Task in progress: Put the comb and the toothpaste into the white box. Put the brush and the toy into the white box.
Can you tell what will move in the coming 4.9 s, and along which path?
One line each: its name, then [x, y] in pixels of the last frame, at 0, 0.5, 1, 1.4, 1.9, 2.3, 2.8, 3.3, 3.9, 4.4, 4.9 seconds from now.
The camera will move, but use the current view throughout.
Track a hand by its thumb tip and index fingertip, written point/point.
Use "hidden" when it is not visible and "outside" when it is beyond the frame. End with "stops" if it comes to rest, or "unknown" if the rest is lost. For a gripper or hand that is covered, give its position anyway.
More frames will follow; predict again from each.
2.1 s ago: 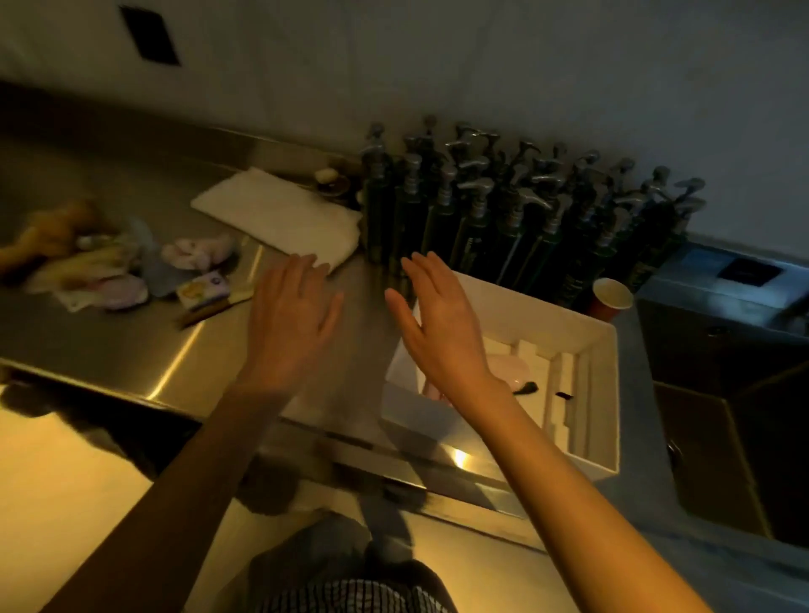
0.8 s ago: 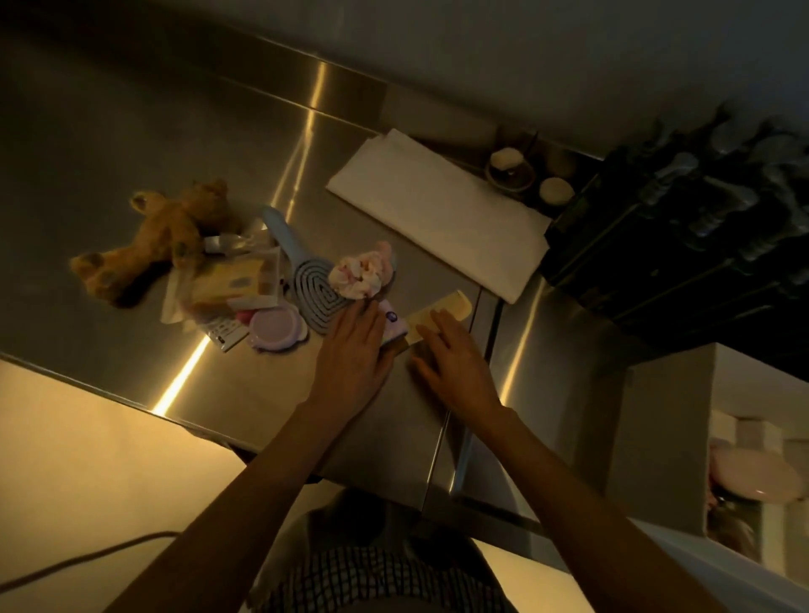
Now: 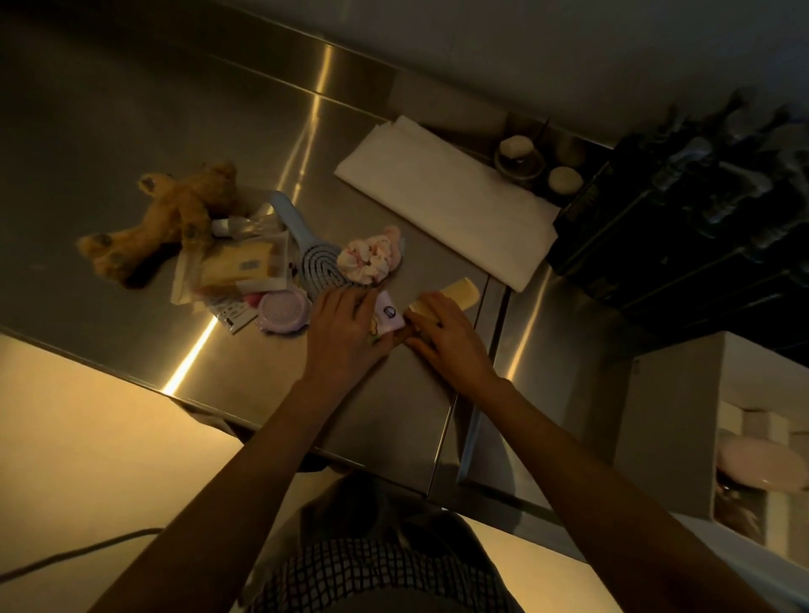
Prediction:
small purple cartoon tissue pack: [384, 316] [343, 317] [383, 241] [522, 202] outside outside [722, 471] stops
yellow comb with brown handle: [436, 305] [419, 320] [489, 270] [647, 237] outside outside outside [733, 444] stops
left hand: [387, 323]/[369, 290] [355, 333]/[323, 293] [402, 253]/[368, 211] [571, 234]/[539, 158] outside outside outside outside [647, 474]/[622, 420] [419, 469]/[385, 434] [310, 352]/[289, 322]
right hand: [407, 338]/[409, 317] [408, 323]/[412, 314] [493, 280]/[496, 269] [687, 246]/[700, 231] outside outside outside outside outside/[801, 457] [489, 460]/[484, 412] [367, 337]/[373, 311]

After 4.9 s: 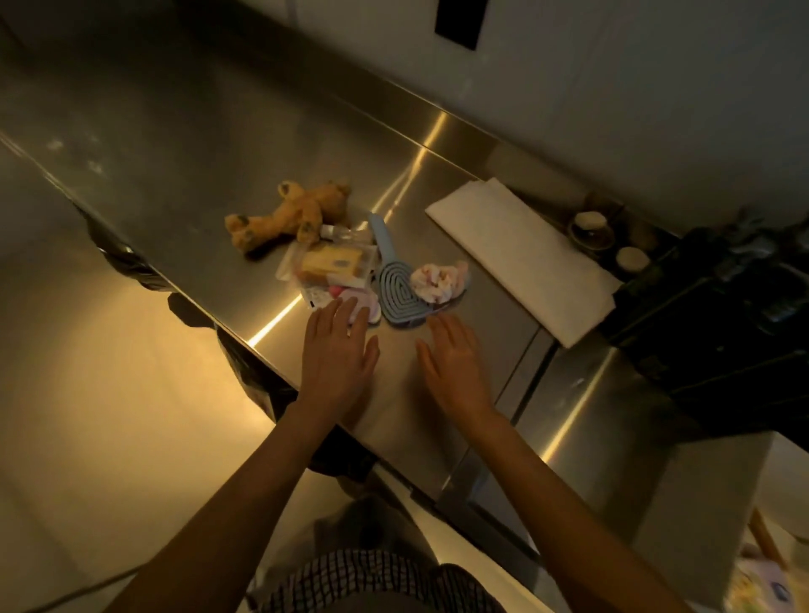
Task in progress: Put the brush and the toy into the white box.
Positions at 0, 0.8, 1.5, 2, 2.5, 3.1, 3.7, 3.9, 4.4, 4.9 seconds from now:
blue hairbrush: [394, 278] [394, 278] [394, 278] [398, 286] [401, 290] [441, 281] [549, 281] [615, 329] outside outside
pink floral scrunchie: [439, 282] [428, 287] [459, 284] [460, 274] [460, 273] [512, 276] [675, 273] outside outside outside
left hand: [371, 340]/[361, 313] [395, 313]/[379, 280] [413, 302]/[407, 270] [377, 246]/[396, 234] [380, 255]/[392, 241] [414, 246]/[418, 233] [508, 259]/[506, 235] [580, 316]/[578, 286] outside outside
right hand: [421, 340]/[430, 323] [415, 296]/[432, 265] [455, 285]/[465, 275] [457, 271]/[465, 260] [455, 268]/[464, 258] [499, 269]/[514, 255] [681, 276]/[713, 247] outside outside outside

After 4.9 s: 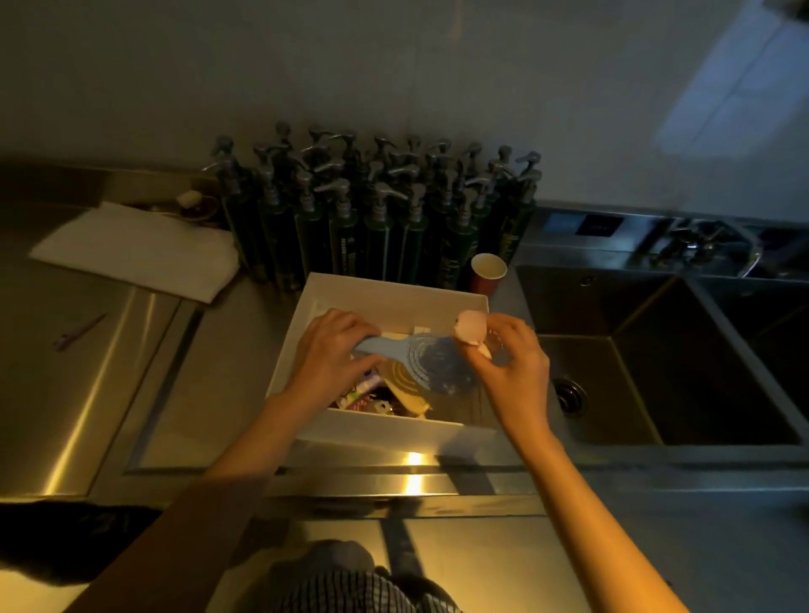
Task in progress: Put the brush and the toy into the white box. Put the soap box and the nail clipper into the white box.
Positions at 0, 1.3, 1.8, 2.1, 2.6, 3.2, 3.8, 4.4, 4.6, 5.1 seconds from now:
pink floral scrunchie: [473, 330] hidden [394, 329] stops
small thin metal clip: [78, 332] [78, 332] [78, 332] [78, 332] [78, 332] [78, 332] [66, 345] [9, 311] outside [85, 361]
left hand: [382, 355]/[375, 339] [270, 319]/[257, 300] [54, 501]/[28, 479] outside outside outside outside outside outside outside
right hand: [464, 342]/[476, 319] [329, 323]/[341, 294] [154, 442]/[166, 405] [37, 453]/[46, 409] outside [51, 344]/[54, 326] [55, 340]/[68, 337] outside/[9, 307] outside [52, 373]/[80, 356]

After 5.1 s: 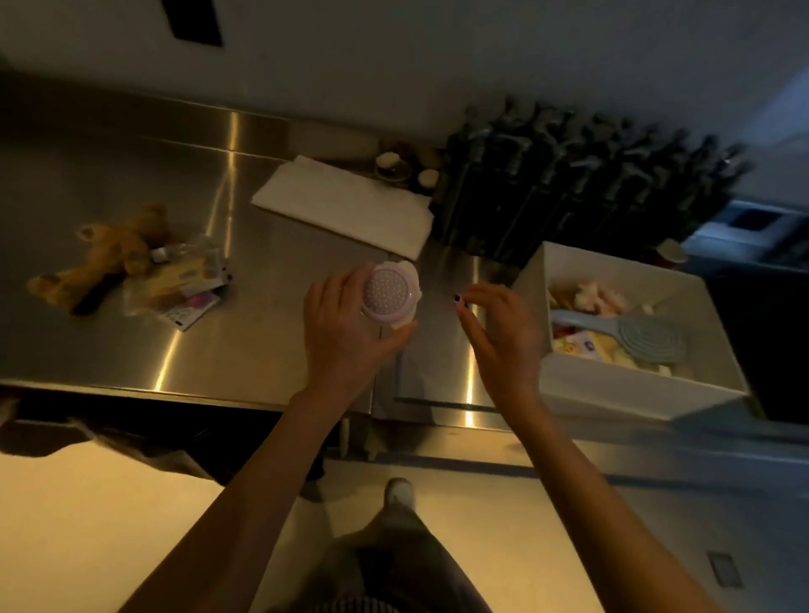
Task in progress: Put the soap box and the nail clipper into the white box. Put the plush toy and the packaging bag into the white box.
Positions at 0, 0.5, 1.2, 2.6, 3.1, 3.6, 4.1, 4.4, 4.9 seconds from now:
round lilac plastic case: [389, 293] [537, 282] [634, 294] [585, 346] stops
small thin metal clip: [460, 301] [623, 298] [732, 293] hidden hidden hidden hidden hidden hidden
left hand: [411, 321]/[369, 272] [563, 317]/[530, 251] [681, 323]/[635, 268] [610, 264]/[580, 237] [471, 333]/[441, 316] [302, 358]/[277, 347] [162, 301]/[143, 290] [139, 289]/[116, 281] [116, 293]/[99, 284]
right hand: [462, 308]/[465, 297] [632, 310]/[630, 297] [746, 303]/[738, 294] [663, 252]/[655, 232] [538, 313]/[523, 288] [360, 329]/[353, 314] [219, 284]/[226, 271] [195, 290]/[194, 267] [172, 309]/[177, 272]

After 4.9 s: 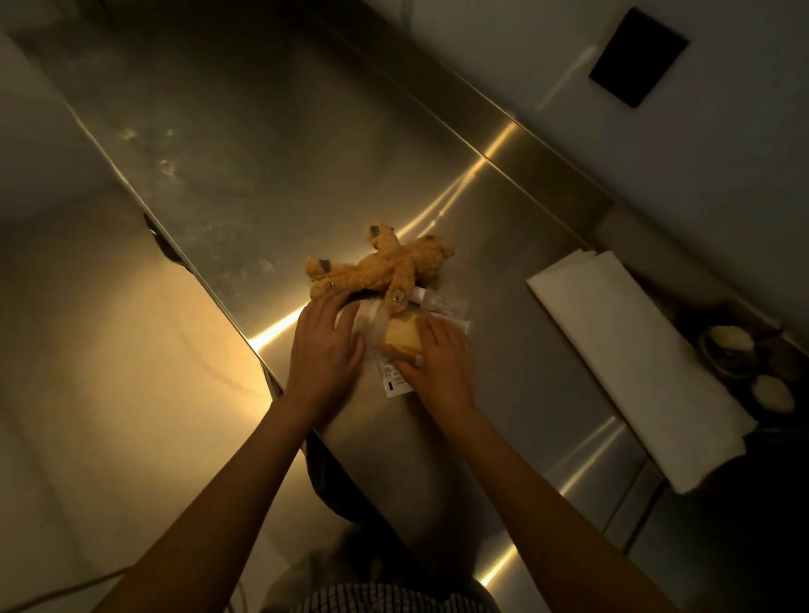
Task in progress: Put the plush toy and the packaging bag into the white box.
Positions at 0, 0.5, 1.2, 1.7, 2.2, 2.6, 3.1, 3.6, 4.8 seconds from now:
brown teddy bear: [384, 268] [384, 268] [401, 261] [395, 267] [389, 270] [456, 260] [697, 379] outside outside
clear packet with yellow contents: [407, 332] [418, 325] [470, 334] [496, 354] [492, 356] [562, 373] outside outside outside
left hand: [364, 329]/[356, 303] [340, 300]/[330, 277] [412, 293]/[407, 247] [392, 292]/[386, 253] [378, 294]/[369, 269] [433, 289]/[433, 257] [694, 424]/[685, 363] outside outside
right hand: [393, 365]/[421, 326] [429, 344]/[428, 322] [488, 348]/[491, 335] [512, 372]/[518, 360] [506, 373]/[513, 360] [579, 400]/[590, 384] outside outside outside

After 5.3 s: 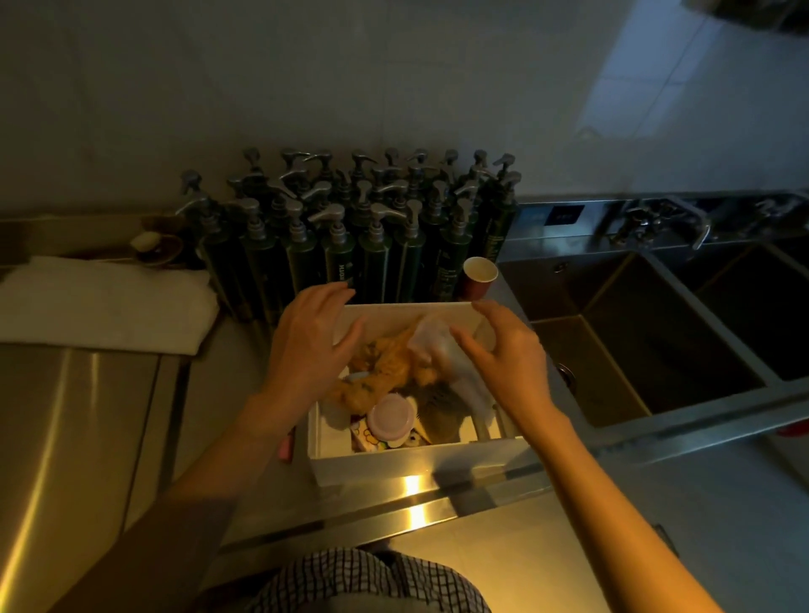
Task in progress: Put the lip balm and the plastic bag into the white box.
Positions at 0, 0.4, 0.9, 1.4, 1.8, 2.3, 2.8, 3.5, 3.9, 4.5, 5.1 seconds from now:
clear packet with yellow contents: [449, 360] [433, 418] stops
pink lip balm tube: [287, 442] [287, 442] [287, 442] [287, 442] [279, 420] [203, 376] outside outside outside [135, 302] [384, 296]
small plastic-wrapped tube with white cap: outside outside outside outside outside outside outside outside outside outside [299, 296]
left hand: [361, 317]/[351, 291] [288, 322]/[272, 300] [140, 380]/[131, 356] [137, 404]/[144, 380] [118, 420]/[131, 396] outside/[4, 385] outside outside outside outside [296, 313]/[287, 287]
right hand: [457, 327]/[470, 301] [339, 300]/[359, 263] [206, 353]/[233, 318] [206, 415]/[241, 384] [221, 423]/[237, 418] [131, 388]/[139, 376] outside outside outside [18, 315]/[22, 291] [366, 305]/[369, 287]

